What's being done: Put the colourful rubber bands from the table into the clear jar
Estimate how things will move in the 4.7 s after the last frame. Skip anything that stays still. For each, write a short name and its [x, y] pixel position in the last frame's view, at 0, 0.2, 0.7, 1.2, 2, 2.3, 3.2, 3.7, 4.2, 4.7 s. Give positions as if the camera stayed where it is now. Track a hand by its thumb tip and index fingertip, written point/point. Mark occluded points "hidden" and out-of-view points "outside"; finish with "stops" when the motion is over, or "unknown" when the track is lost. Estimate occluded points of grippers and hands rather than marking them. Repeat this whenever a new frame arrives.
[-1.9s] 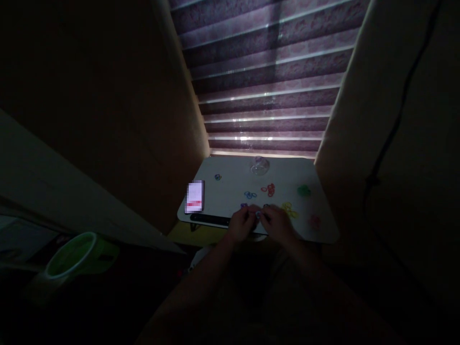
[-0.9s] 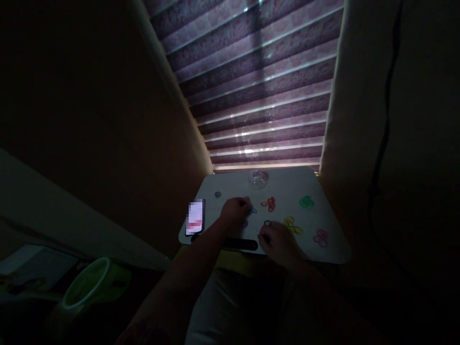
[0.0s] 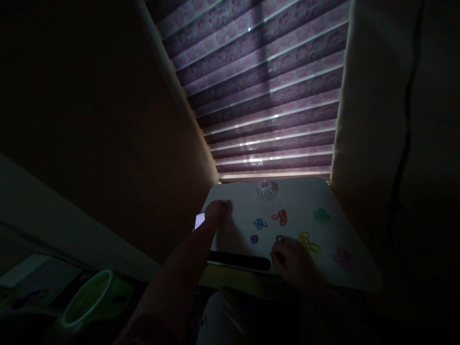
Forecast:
small tangle of purple rubber bands: [225, 204] [220, 202] [247, 237] [270, 256] stops
left hand: [226, 205]/[226, 205] [225, 202]/[223, 204] [247, 235]/[243, 236] [273, 256]/[265, 256] [270, 254]/[267, 255] [271, 257]/[268, 258] stops

